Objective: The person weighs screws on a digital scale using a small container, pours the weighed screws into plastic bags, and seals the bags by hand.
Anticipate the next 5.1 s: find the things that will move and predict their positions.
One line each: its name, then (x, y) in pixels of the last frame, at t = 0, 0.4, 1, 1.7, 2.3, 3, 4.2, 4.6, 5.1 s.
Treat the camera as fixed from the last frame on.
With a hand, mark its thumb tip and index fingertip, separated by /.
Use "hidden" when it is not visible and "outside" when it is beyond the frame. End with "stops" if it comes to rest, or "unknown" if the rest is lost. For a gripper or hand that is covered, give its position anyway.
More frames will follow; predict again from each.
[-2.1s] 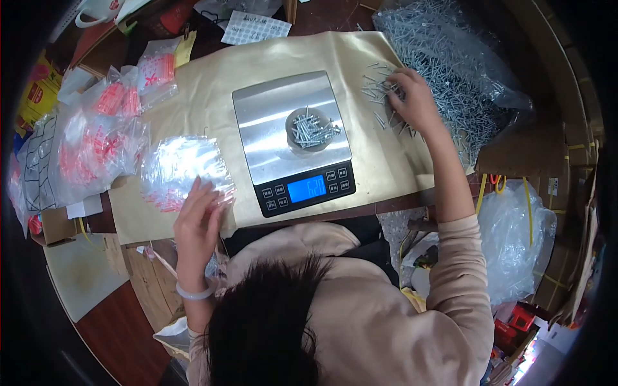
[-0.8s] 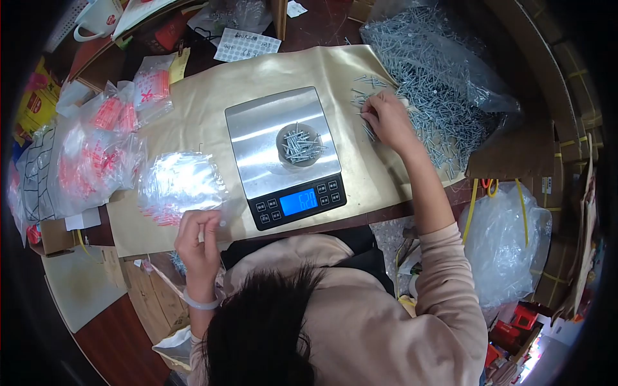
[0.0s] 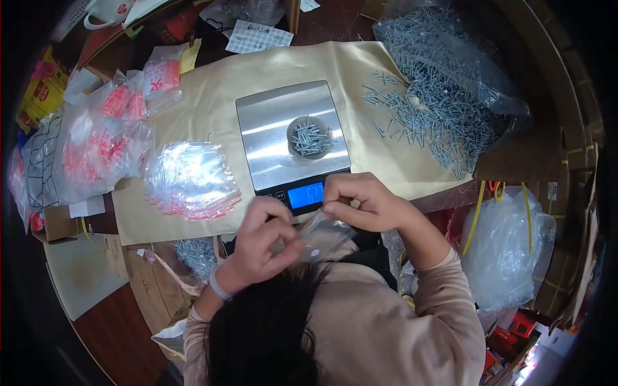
small clear zip bag: (322, 236) (280, 188) (299, 164) (273, 158) (294, 193) hidden hidden hidden hidden
batch of silver screws: (310, 138) (310, 138) (309, 154) (277, 156) hidden hidden hidden hidden hidden
batch of silver screws: hidden hidden hidden hidden hidden hidden hidden (413, 124) (413, 94)
left hand: (302, 239)/(287, 241) (278, 224)/(274, 222) (300, 180)/(303, 174) (268, 163)/(267, 159) (287, 197)/(284, 179) (307, 225)/(309, 217) (215, 227)/(213, 218) (227, 225)/(225, 218) (228, 222)/(228, 215)
right hand: (329, 207)/(330, 204) (313, 170)/(316, 114) (318, 161)/(298, 137) (320, 146)/(323, 103) (315, 189)/(323, 182) (311, 231)/(327, 220) (400, 129)/(422, 113) (402, 123)/(412, 112) (397, 92)/(397, 91)

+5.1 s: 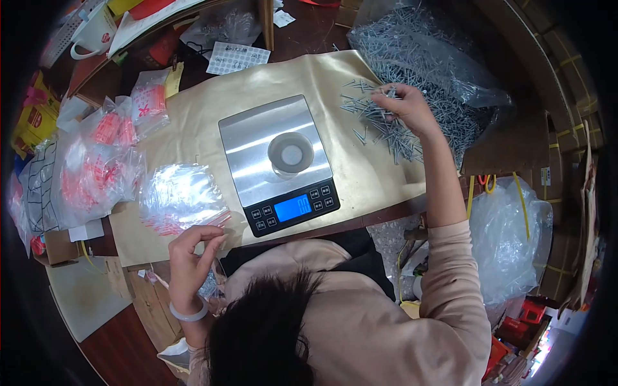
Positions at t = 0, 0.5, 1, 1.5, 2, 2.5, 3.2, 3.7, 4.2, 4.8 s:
small clear zip bag: hidden hidden hidden (213, 208) (248, 238) (251, 234) (244, 235) (252, 240) (252, 241) (261, 240)
batch of silver screws: (389, 98) (286, 156) stops
small pinch of silver screws: hidden hidden (358, 133) (357, 122) (286, 148) (294, 140) hidden hidden hidden hidden
left hand: (219, 239)/(218, 232) (218, 232)/(218, 224) (217, 215)/(219, 205) (195, 214)/(198, 207) (250, 242)/(240, 244) (244, 235)/(236, 230) (231, 235)/(223, 227) (240, 239)/(233, 226) (241, 241)/(237, 228) (251, 240)/(247, 225)
right hand: (373, 99)/(373, 97) (303, 143)/(301, 130) (358, 135)/(366, 127) (356, 129)/(358, 121) (291, 157)/(288, 143) (298, 147)/(293, 133) (361, 132)/(348, 118) (362, 141)/(352, 136) (345, 150)/(339, 135) (425, 287)/(425, 290)

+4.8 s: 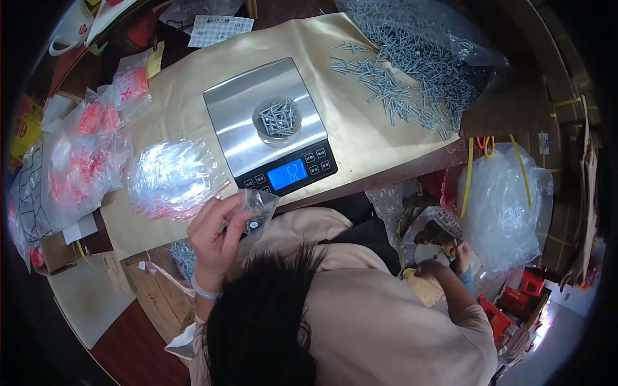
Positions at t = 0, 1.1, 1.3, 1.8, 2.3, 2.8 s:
small clear zip bag: (255, 209) (249, 214) (254, 212) (248, 216) (297, 237) (233, 223)
left hand: (244, 211)/(239, 194) (241, 215)/(235, 201) (249, 214)/(244, 201) (244, 219)/(236, 205) (298, 243)/(288, 229) (233, 234)/(219, 241)
right hand: (428, 254)/(429, 257) (421, 270)/(423, 269) (425, 215)/(429, 238) (341, 62)/(282, 71) (302, 223)/(309, 223) (241, 102)/(252, 86)

